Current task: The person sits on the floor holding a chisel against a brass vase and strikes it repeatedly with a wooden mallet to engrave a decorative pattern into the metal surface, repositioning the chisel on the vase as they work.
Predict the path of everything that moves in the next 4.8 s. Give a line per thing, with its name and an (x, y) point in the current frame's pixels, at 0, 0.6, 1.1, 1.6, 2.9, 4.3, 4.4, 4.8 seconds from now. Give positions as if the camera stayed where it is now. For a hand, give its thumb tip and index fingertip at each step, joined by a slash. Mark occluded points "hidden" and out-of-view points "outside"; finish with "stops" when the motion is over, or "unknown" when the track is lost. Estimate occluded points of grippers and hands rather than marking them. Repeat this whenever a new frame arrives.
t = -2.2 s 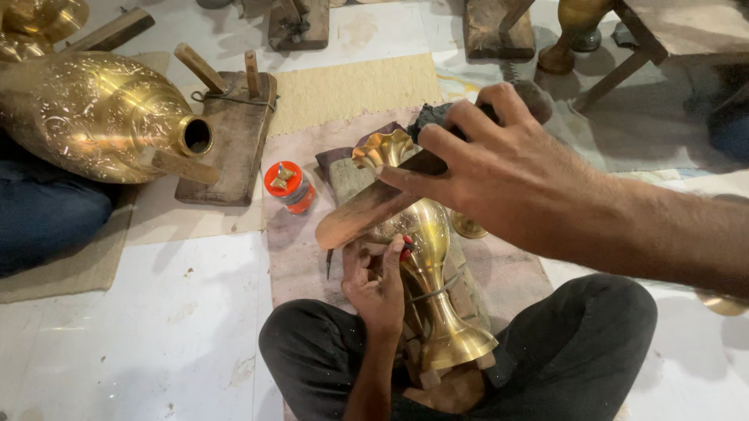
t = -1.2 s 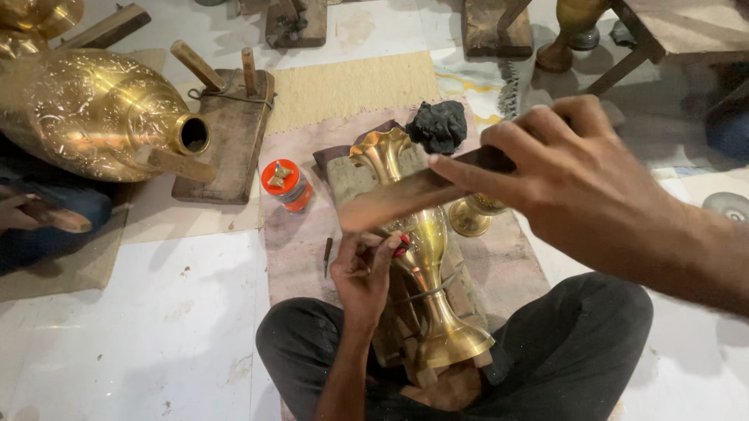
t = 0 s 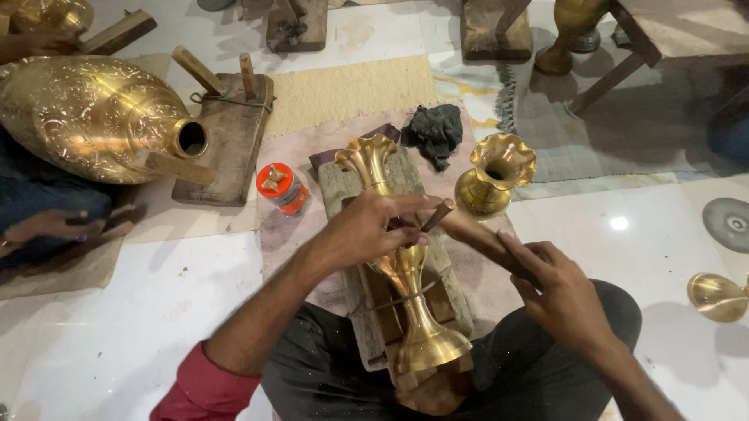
wooden mallet stick: (497, 248) (547, 245) (558, 260) (547, 261) (536, 214) (559, 236) (572, 226) (580, 239)
left hand: (430, 244)/(446, 202) (433, 247)/(456, 206) (433, 247)/(457, 209) (432, 250)/(464, 210) (426, 237)/(436, 192) (429, 240)/(456, 203) (432, 243)/(459, 203) (431, 244)/(459, 209)
right hand: (514, 280)/(507, 232) (538, 280)/(558, 230) (542, 283)/(564, 234) (539, 288)/(565, 244) (535, 246)/(541, 201) (544, 270)/(566, 222) (544, 273)/(575, 221) (550, 278)/(579, 234)

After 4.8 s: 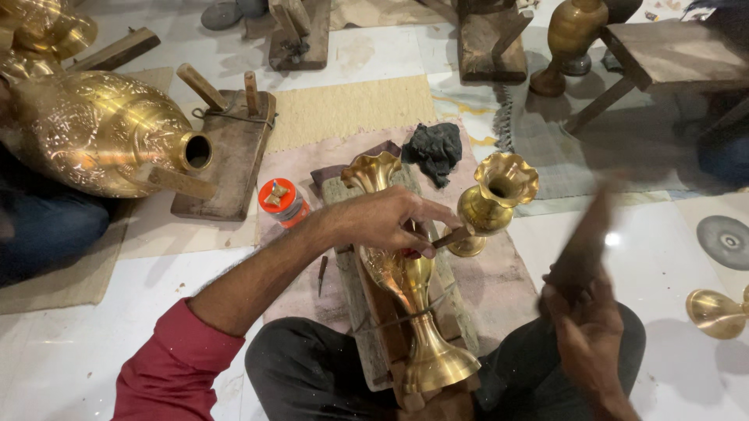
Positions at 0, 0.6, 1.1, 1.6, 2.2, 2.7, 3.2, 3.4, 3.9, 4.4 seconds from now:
wooden mallet stick: (579, 255) (506, 253) (554, 209) (559, 212) (550, 233) (496, 249) (466, 189) (472, 177) (373, 175) (361, 172)
small engraving chisel: (445, 240) (429, 225) (430, 221) (436, 223) (437, 225) (391, 202) (363, 242) (363, 237) stops
left hand: (433, 260)/(460, 225) (423, 249)/(436, 207) (418, 242)/(440, 207) (424, 247)/(444, 209) (428, 246)/(451, 208) (397, 214)/(391, 180) (382, 245)/(351, 229) (383, 240)/(352, 223) stops
right hand: (551, 294)/(578, 250) (517, 283)/(513, 236) (544, 258)/(554, 208) (542, 267)/(555, 214) (544, 271)/(555, 223) (518, 285)/(504, 232) (524, 196)/(472, 177) (507, 180)/(450, 166) (460, 174)/(369, 160) (464, 160)/(376, 151)

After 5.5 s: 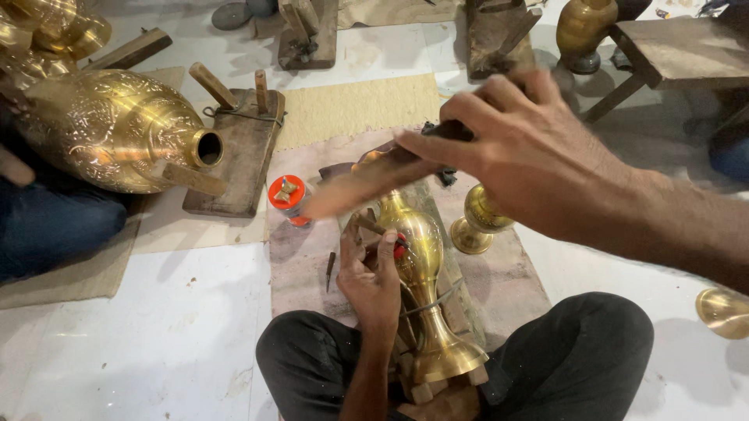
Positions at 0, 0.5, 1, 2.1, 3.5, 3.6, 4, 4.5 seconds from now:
wooden mallet stick: (419, 158) (459, 175) (443, 140) (401, 144) (470, 177) (476, 172) (407, 132) (404, 136)
small engraving chisel: (377, 229) (361, 228) (371, 232) (376, 229) (376, 214) stops
left hand: (390, 234)/(363, 211) (382, 230)/(351, 213) (392, 234)/(362, 223) (392, 230)/(363, 218) (393, 215)/(368, 198) stops
right hand: (468, 162)/(406, 133) (514, 184)/(447, 161) (484, 159)/(417, 138) (429, 150)/(350, 142) (525, 180)/(462, 160) (522, 177)/(459, 161) (470, 141)/(408, 110) (474, 129)/(392, 120)

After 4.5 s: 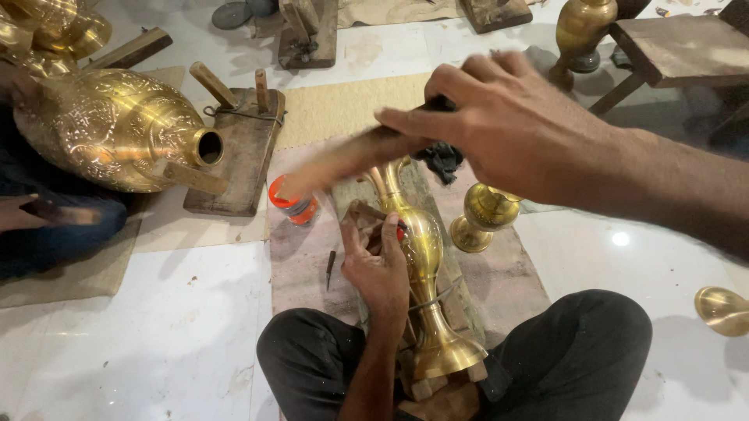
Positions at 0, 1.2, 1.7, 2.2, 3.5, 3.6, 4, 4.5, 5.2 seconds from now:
wooden mallet stick: (404, 134) (411, 124) (445, 127) (442, 132) (499, 218) (499, 223) (497, 187) (483, 119) (487, 146)
small engraving chisel: (377, 215) (379, 208) (384, 206) (384, 203) (391, 194) (389, 193) (398, 193) stops
left hand: (391, 217)/(361, 202) (394, 216)/(368, 197) (397, 216)/(371, 194) (397, 215)/(373, 190) (398, 207)/(394, 168) (397, 205)/(391, 170) (406, 211)/(400, 175) (407, 209)/(399, 171) (405, 207)/(406, 172)
right hand: (473, 128)/(392, 119) (465, 145)/(408, 96) (491, 137)/(422, 103) (486, 144)/(431, 103) (522, 251)/(505, 201) (527, 249)/(503, 203) (529, 194)/(494, 164) (505, 154)/(477, 107) (521, 172)/(497, 131)

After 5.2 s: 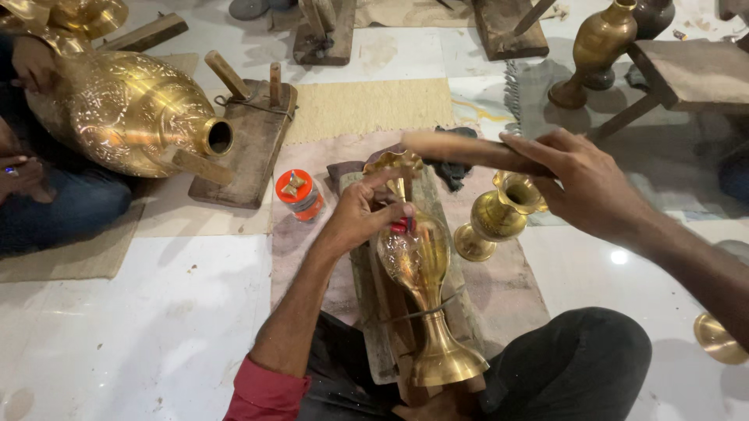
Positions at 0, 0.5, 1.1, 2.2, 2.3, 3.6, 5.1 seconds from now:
wooden mallet stick: (497, 156) (500, 221) (492, 204) (485, 213) (487, 202) (507, 134) (515, 154)
small engraving chisel: (404, 199) (397, 194) (363, 175) (398, 196) (402, 196) (413, 191) (415, 190)
left hand: (411, 211)/(414, 176) (402, 209)/(403, 170) (373, 183)/(365, 164) (405, 212)/(400, 175) (408, 213)/(403, 174) (417, 209)/(418, 175) (420, 206)/(421, 170)
right hand: (529, 185)/(508, 142) (531, 251)/(510, 205) (505, 241)/(503, 214) (488, 234)/(485, 223) (506, 235)/(492, 196) (522, 171)/(508, 123) (526, 184)/(517, 146)

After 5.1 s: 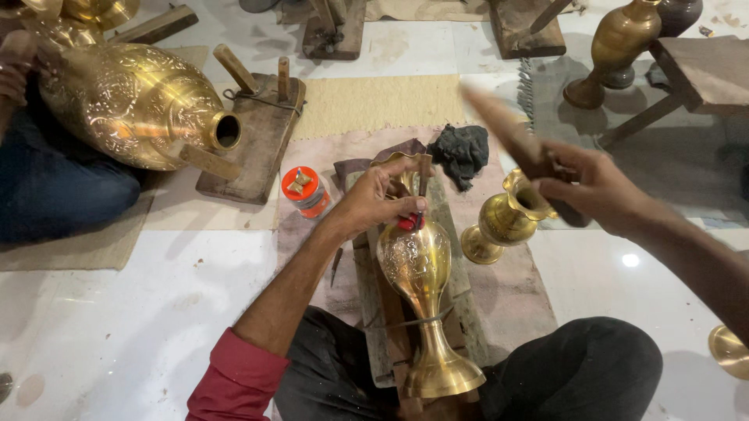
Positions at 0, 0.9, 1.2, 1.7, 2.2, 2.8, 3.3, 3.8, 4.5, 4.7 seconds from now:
wooden mallet stick: (527, 154) (511, 159) (522, 144) (531, 142) (501, 198) (488, 143) (497, 124) (503, 131) (486, 151) (493, 175)
small engraving chisel: (423, 189) (425, 187) (425, 188) (425, 190) (401, 198) (404, 192) (407, 193) (407, 196) (406, 192) (400, 190)
left hand: (427, 206)/(429, 169) (426, 206)/(437, 175) (425, 208)/(438, 177) (425, 208)/(439, 177) (406, 209)/(407, 176) (409, 207)/(407, 174) (410, 207)/(412, 178) (408, 209)/(414, 180) (406, 208)/(416, 178) (402, 206)/(408, 171)
right hand: (537, 186)/(529, 147) (536, 185)/(520, 145) (532, 182)/(522, 140) (536, 184)/(522, 150) (534, 205)/(504, 176) (515, 162)/(489, 122) (513, 156)/(496, 107) (520, 163)/(494, 124) (520, 165)/(497, 124) (522, 205)/(501, 163)

